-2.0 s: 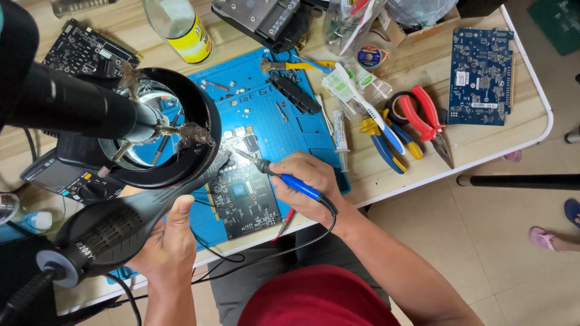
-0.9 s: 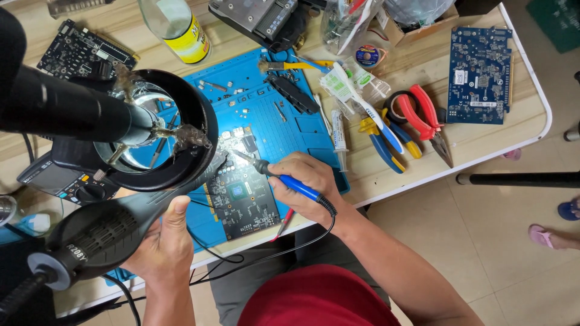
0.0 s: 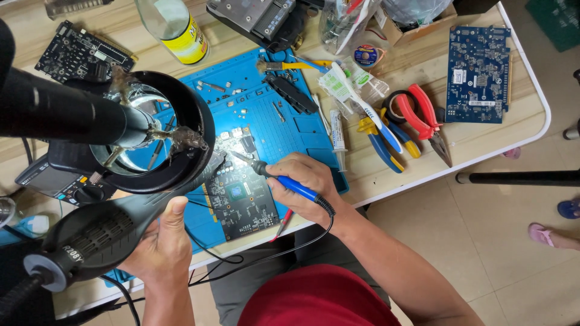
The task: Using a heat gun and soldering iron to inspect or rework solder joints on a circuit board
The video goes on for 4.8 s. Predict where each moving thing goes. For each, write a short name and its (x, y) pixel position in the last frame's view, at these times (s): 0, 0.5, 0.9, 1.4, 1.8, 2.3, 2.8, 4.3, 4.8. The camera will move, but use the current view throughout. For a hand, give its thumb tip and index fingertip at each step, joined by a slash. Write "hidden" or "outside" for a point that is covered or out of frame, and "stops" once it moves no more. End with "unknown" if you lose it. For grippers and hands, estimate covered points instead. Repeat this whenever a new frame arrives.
left hand: (179, 202)/(120, 199) (180, 202)/(129, 195) (179, 202)/(128, 194) (180, 202)/(123, 196) (180, 202)/(125, 192) (178, 202)/(119, 196) (177, 203)/(114, 203) (179, 204)/(119, 202) (180, 201)/(135, 195)

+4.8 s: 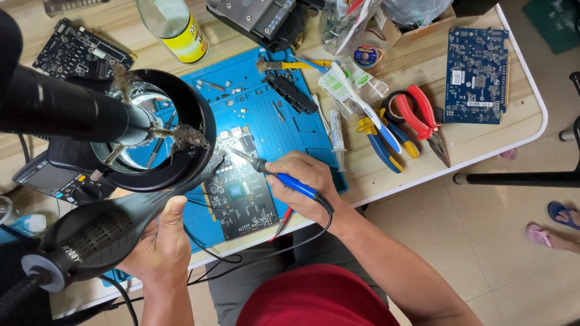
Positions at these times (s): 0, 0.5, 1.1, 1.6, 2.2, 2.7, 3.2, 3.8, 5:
left hand: (179, 200)/(134, 195) (180, 200)/(141, 194) (178, 200)/(133, 193) (179, 201)/(135, 193) (178, 201)/(131, 194) (177, 201)/(146, 198) (177, 201)/(135, 193) (177, 205)/(125, 199) (177, 204)/(134, 197)

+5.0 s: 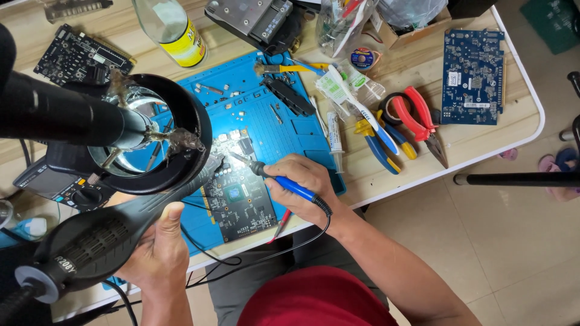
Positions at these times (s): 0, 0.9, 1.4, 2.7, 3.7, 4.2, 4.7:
black heat gun: (113, 227) (114, 226) (115, 226) (115, 225) (99, 265) (92, 277) (92, 276)
left hand: (175, 207)/(133, 200) (176, 205)/(138, 195) (176, 206)/(137, 199) (177, 205)/(143, 199) (148, 247)/(148, 238) (129, 268)/(87, 251) (127, 269)/(89, 251)

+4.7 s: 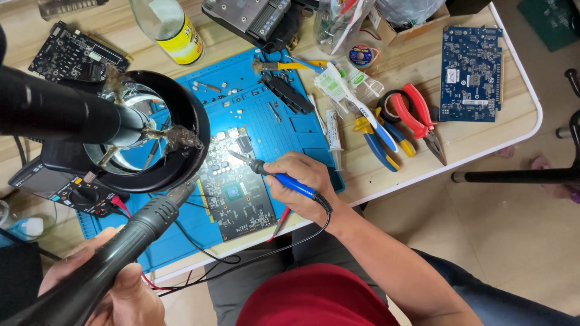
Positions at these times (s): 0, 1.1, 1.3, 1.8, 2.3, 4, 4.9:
black heat gun: (91, 276) (91, 277) (91, 277) (91, 277) (88, 280) (148, 256) (266, 236)
blue soldering iron: (280, 178) (280, 179) (280, 178) (280, 178) (290, 186) (405, 297) outside
left hand: (126, 269)/(87, 251) (130, 269)/(87, 251) (127, 270)/(85, 253) (126, 269)/(85, 252) (124, 269)/(86, 252) outside/(115, 319) (301, 239)/(281, 218)
right hand: (267, 178)/(266, 170) (266, 179)/(266, 169) (267, 178)/(267, 169) (267, 178)/(266, 169) (276, 189)/(279, 175) (392, 291)/(397, 281) (479, 324)/(492, 321)

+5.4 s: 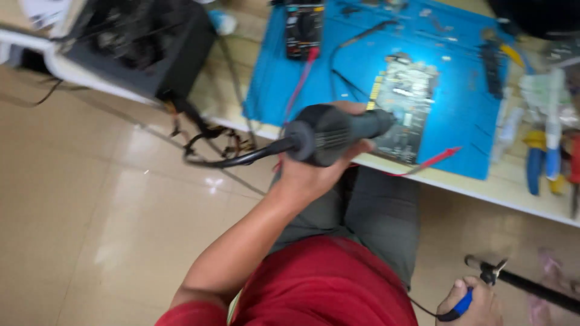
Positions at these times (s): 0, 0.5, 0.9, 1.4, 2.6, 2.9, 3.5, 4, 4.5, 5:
black heat gun: (333, 132) (197, 148) (182, 130) (194, 93) (235, 57) (239, 54) (235, 50) (228, 55) (229, 53) (218, 57)
blue soldering iron: (475, 292) (424, 228) (415, 182) (401, 142) (386, 78) (387, 73) (384, 73) stops
left hand: (372, 142)/(363, 114) (257, 139)/(225, 108) (248, 122)/(213, 91) (263, 87)/(228, 52) (297, 48)/(269, 25) (296, 51)/(268, 27) (294, 55)/(263, 36) (285, 59)/(250, 34) (286, 57)/(253, 38) (273, 67)/(233, 36)
right hand: (462, 281)/(468, 278) (410, 226)/(414, 216) (416, 200)/(425, 163) (410, 159)/(406, 123) (379, 75)/(368, 66) (381, 73)/(369, 63) stops

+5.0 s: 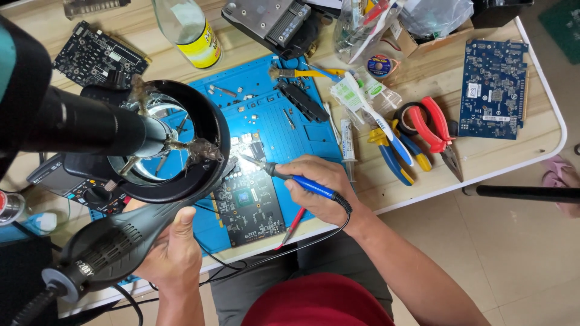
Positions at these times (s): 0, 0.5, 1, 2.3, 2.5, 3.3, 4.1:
black heat gun: (129, 235) (129, 235) (129, 235) (107, 271) stops
left hand: (188, 212)/(142, 206) (187, 212)/(141, 206) (188, 212)/(149, 208) (165, 246)/(155, 230) (163, 248)/(151, 234) (162, 246)/(149, 230) (162, 247)/(157, 232)

